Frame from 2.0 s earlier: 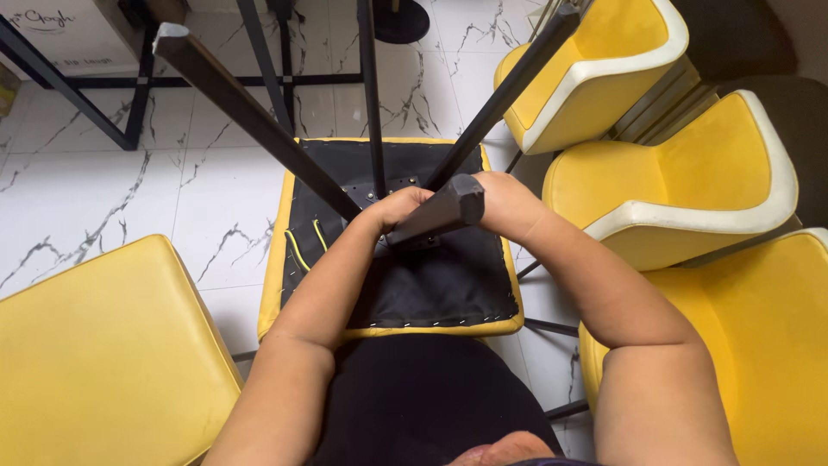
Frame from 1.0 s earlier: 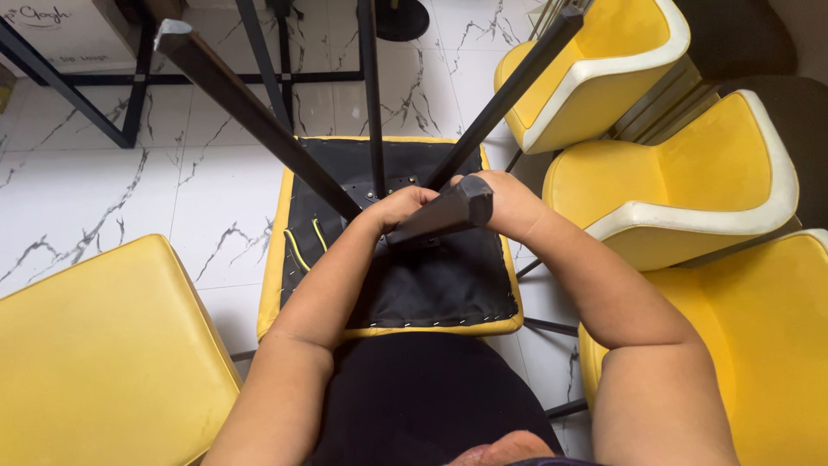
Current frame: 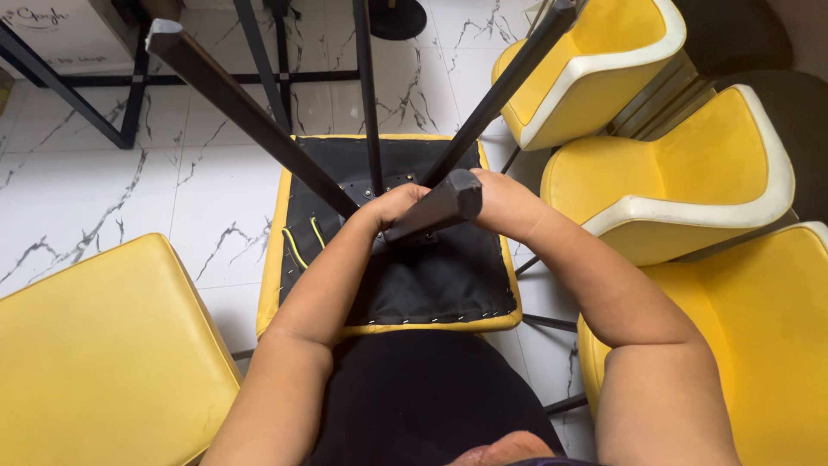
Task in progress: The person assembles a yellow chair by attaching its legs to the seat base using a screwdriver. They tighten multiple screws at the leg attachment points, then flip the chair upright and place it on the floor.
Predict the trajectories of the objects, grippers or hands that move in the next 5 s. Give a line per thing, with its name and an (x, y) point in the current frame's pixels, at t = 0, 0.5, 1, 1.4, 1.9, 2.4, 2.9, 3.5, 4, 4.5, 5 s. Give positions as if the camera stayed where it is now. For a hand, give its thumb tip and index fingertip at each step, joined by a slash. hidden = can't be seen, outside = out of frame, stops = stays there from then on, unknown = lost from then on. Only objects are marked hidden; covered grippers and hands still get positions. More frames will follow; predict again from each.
red-handled screwdriver: hidden hidden hidden hidden hidden hidden hidden hidden hidden (456, 213) (431, 129)
left hand: (438, 217)/(447, 214) (439, 217)/(447, 213) (440, 217)/(449, 211) (440, 218)/(448, 214) (441, 216)/(448, 213) (440, 219)/(448, 214) (441, 222)/(450, 218) (430, 192)/(439, 183) (426, 176)/(422, 202) (414, 184)/(411, 189) (431, 200)/(435, 225)
right hand: (459, 199)/(460, 197) (457, 205)/(460, 199) (456, 207)/(452, 200) (464, 208)/(456, 204) (468, 206)/(458, 200) (463, 206)/(462, 195) (464, 207)/(465, 195) (465, 189)/(448, 189) (458, 160)/(455, 181) (468, 178)/(467, 188) (446, 82)/(443, 96)

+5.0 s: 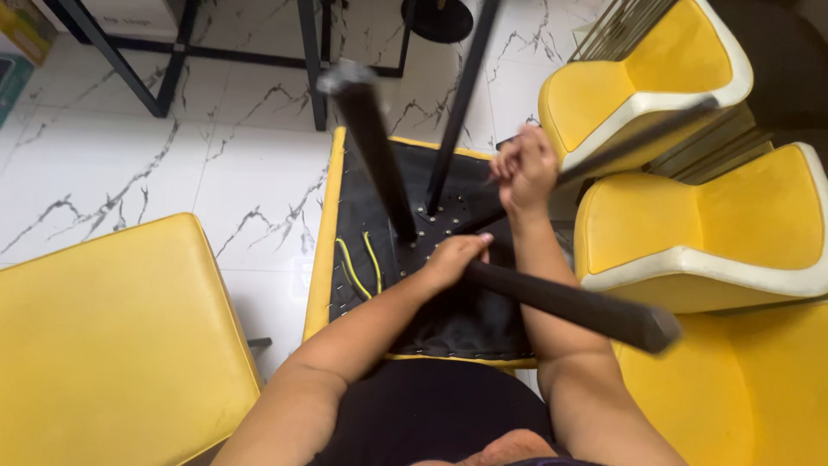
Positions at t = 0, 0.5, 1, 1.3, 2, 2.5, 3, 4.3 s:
red-handled screwdriver: (502, 172) (491, 162) (494, 159) (496, 157) (499, 154) (492, 154) (485, 158) (482, 155)
left hand: (483, 237)/(481, 260) (479, 236)/(470, 270) (482, 246)/(469, 268) (479, 182)/(485, 173) (482, 166)/(489, 146) (478, 175)/(483, 154) (483, 173)/(482, 170) (483, 168)/(485, 142)
right hand: (527, 129)/(519, 141) (507, 115)/(505, 138) (615, 180)/(604, 199) (621, 145)/(615, 168) (531, 112)/(523, 130) (514, 113)/(508, 129) (502, 147)/(493, 137) (495, 155)/(488, 138)

